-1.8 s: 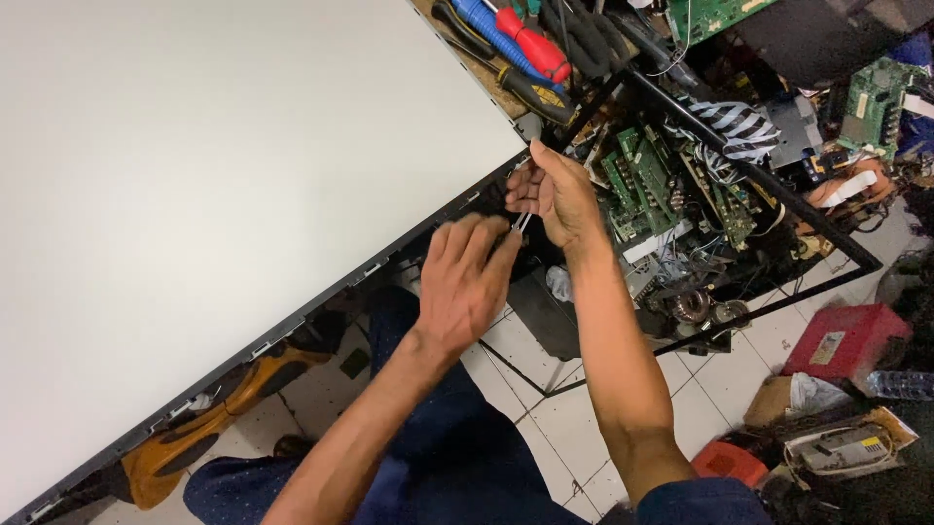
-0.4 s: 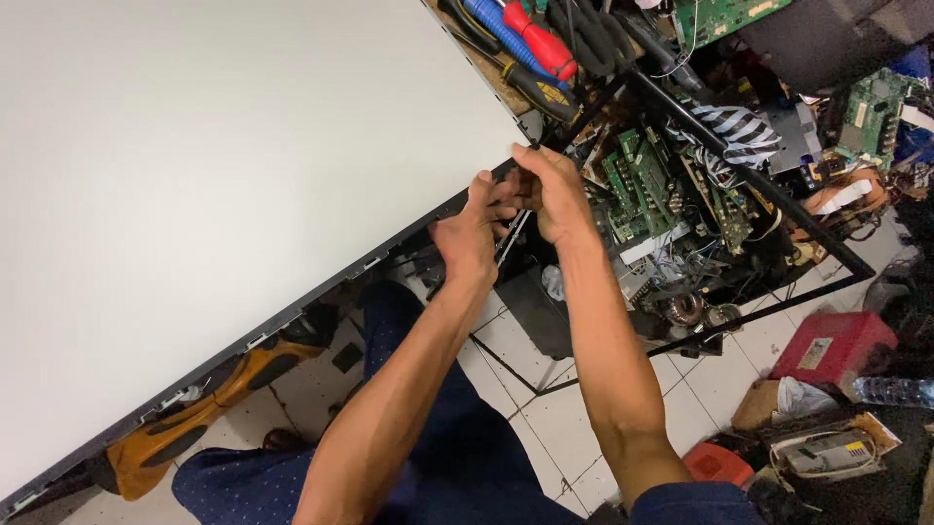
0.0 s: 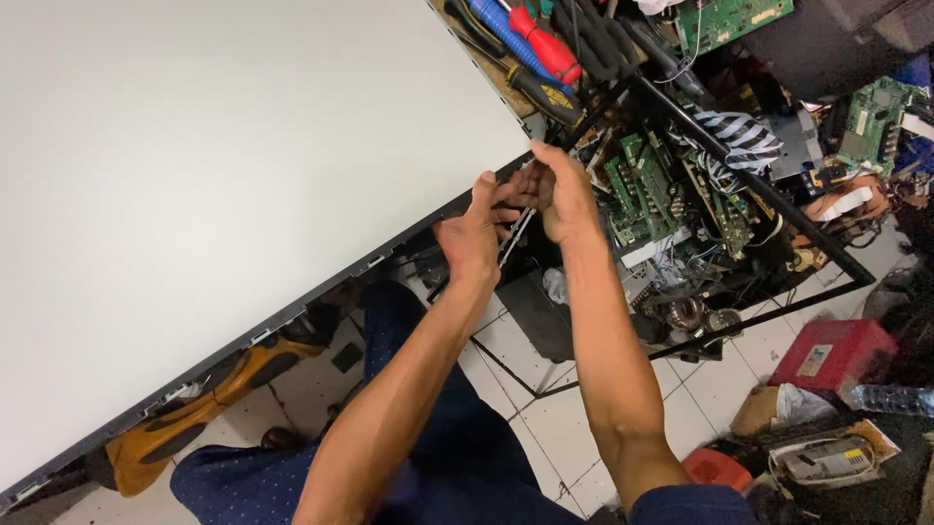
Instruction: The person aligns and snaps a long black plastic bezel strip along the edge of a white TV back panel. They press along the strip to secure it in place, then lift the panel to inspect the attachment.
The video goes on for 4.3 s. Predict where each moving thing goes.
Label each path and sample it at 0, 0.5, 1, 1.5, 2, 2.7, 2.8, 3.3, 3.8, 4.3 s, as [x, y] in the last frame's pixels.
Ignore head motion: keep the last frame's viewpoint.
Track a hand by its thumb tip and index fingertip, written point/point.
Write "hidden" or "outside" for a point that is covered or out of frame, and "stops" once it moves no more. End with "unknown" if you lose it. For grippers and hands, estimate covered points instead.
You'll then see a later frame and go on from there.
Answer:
long black plastic bezel strip: [169, 384] [174, 385] [180, 381] [179, 379] [168, 386] [148, 407] [145, 403] [134, 410] [118, 422] [117, 426]
left hand: [490, 171]/[507, 185] [489, 174]/[505, 191] [490, 180]/[502, 201] [388, 242]/[428, 249] [381, 246]/[409, 248] [377, 253]/[404, 249] [350, 268]/[397, 267] [323, 285]/[351, 292] [285, 315]/[324, 318] [215, 352]/[257, 358]
right hand: [532, 143]/[523, 165] [517, 155]/[517, 168] [510, 155]/[512, 175] [525, 177]/[505, 162] [477, 204]/[470, 193] [440, 222]/[436, 216] [433, 227]/[436, 214] [370, 269]/[361, 257] [335, 295]/[322, 284] [302, 326]/[270, 326]

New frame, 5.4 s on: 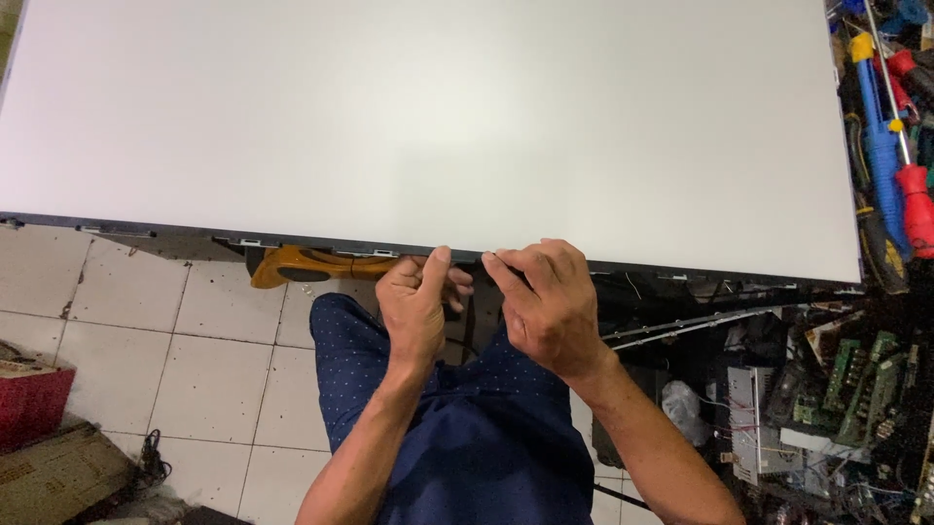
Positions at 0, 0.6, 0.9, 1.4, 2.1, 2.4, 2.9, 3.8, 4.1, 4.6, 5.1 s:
left hand: [443, 249]/[452, 266] [307, 245]/[347, 254] [341, 232]/[349, 259] [352, 235]/[359, 256] [196, 247]/[246, 250] [231, 223]/[249, 251] [233, 227]/[253, 259] [125, 224]/[153, 239] [130, 220]/[141, 234] [108, 224]/[132, 245] outside
right hand: [513, 277]/[484, 255] [422, 272]/[389, 249] [403, 270]/[366, 249] [432, 280]/[392, 255] [330, 273]/[285, 247] [293, 272]/[234, 246] [281, 271]/[213, 239] [255, 281]/[191, 239] [267, 275]/[211, 240] [261, 282]/[213, 245] [261, 279]/[214, 243]

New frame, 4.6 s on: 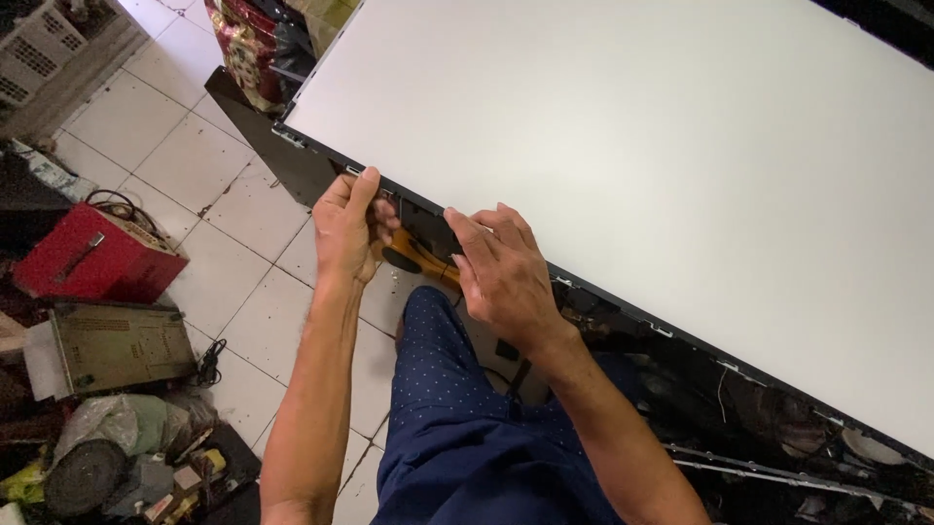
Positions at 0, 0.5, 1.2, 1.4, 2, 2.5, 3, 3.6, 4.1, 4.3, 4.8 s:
left hand: [370, 169]/[373, 191] [276, 114]/[281, 141] [300, 131]/[281, 135] [276, 132]/[267, 138] [302, 162]/[316, 149] [302, 154]/[310, 147] [305, 152]/[249, 93] [343, 179]/[333, 158] [368, 189]/[364, 176] [380, 196]/[383, 186] [390, 195]/[396, 190]

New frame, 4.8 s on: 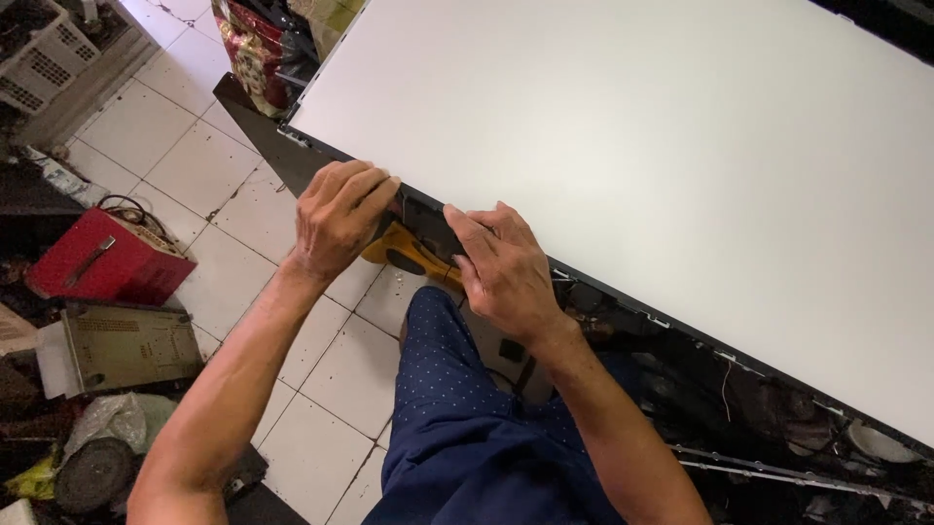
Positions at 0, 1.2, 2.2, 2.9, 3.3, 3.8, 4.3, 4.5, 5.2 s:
large white TV panel: [663, 144] [691, 153] [680, 90] [680, 75] [675, 87] stops
long black plastic bezel strip: [607, 290] [605, 292] [606, 164] [617, 156] [607, 170] stops
left hand: [389, 191]/[395, 186] [383, 165]/[386, 190] [394, 79]/[386, 102] [266, 32]/outside [241, 9]/outside [252, 16]/outside [275, 27]/[307, 15] [334, 89]/[330, 42] [352, 68]/outside
right hand: [458, 258]/[444, 212] [749, 363]/[724, 378] [915, 323]/[889, 333] [928, 314]/[891, 316] [922, 316]/[884, 323] stops

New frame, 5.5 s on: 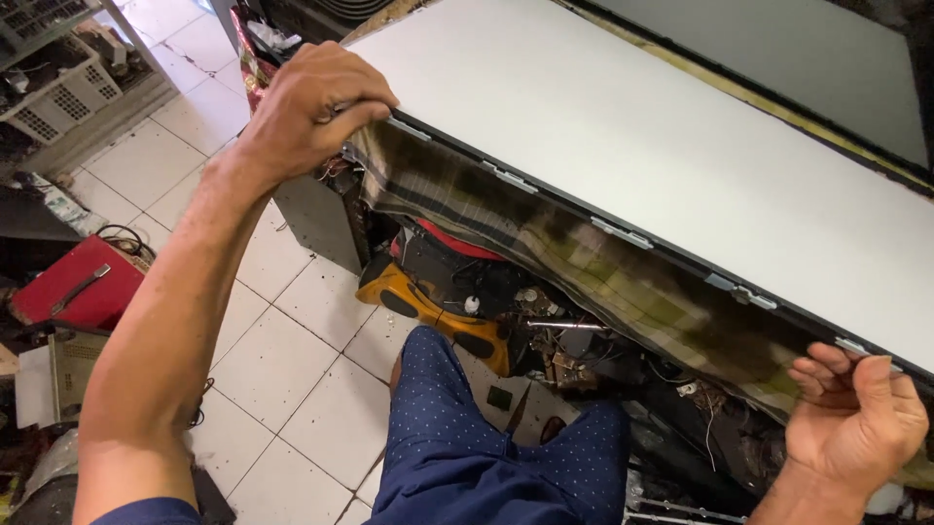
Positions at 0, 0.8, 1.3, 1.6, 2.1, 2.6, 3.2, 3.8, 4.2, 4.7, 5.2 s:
large white TV panel: [661, 157] [654, 157] [656, 190] [654, 192] [639, 189] [637, 202] stops
long black plastic bezel strip: [609, 217] [598, 226] [582, 297] [576, 302] [551, 297] [544, 293] stops
left hand: [387, 106]/[390, 113] [387, 117]/[387, 124] [380, 211]/[379, 205] [415, 226]/[412, 225] [415, 228]/[412, 224] [403, 228]/[410, 223] [404, 228]/[412, 223] [404, 227]/[412, 224] [389, 219]/[395, 218] [387, 217]/[395, 217] [377, 218]/[375, 215]
right hand: [870, 352]/[840, 362] [851, 358]/[829, 370] [768, 396]/[751, 411] [743, 401]/[733, 412] [597, 398]/[584, 390] [419, 228]/[429, 217] [419, 226]/[429, 224] [419, 222]/[429, 225] [412, 222]/[424, 222] stops

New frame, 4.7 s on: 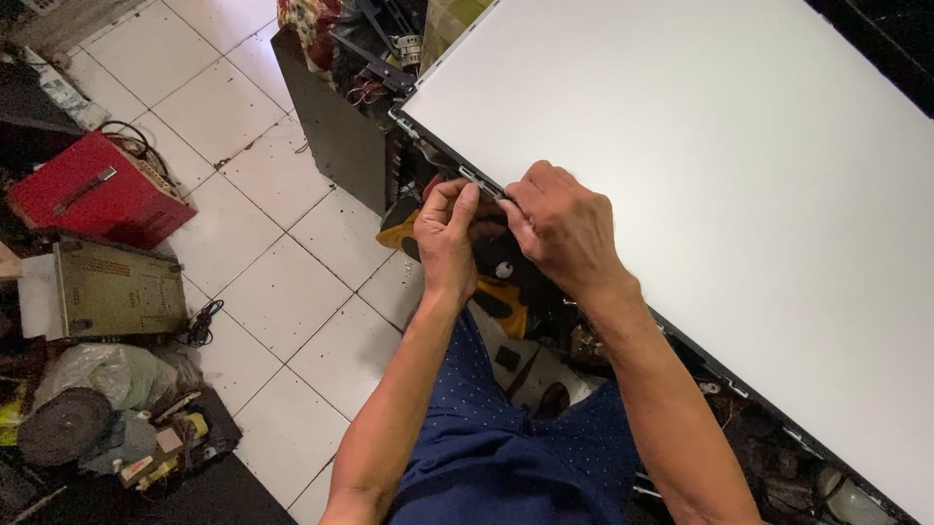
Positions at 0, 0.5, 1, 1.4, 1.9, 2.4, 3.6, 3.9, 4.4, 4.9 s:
long black plastic bezel strip: [648, 309] [648, 311] [649, 312] [651, 312] [649, 314] [649, 312] [684, 335] [687, 337] stops
left hand: [470, 187]/[477, 187] [460, 188]/[456, 183] [439, 170]/[441, 163] [447, 150]/[451, 163] [477, 172]/[476, 185] [458, 173]/[475, 186] [548, 219]/[542, 246] [571, 236]/[563, 259] [555, 245]/[543, 262] [637, 316]/[659, 311]
right hand: [501, 197]/[511, 200] [501, 196]/[509, 203] [502, 198]/[509, 200] [504, 197]/[508, 202] [504, 205]/[508, 201] [533, 233]/[524, 226] [578, 290]/[590, 260] [605, 314]/[616, 280] [672, 371]/[684, 338] [705, 399]/[744, 374]

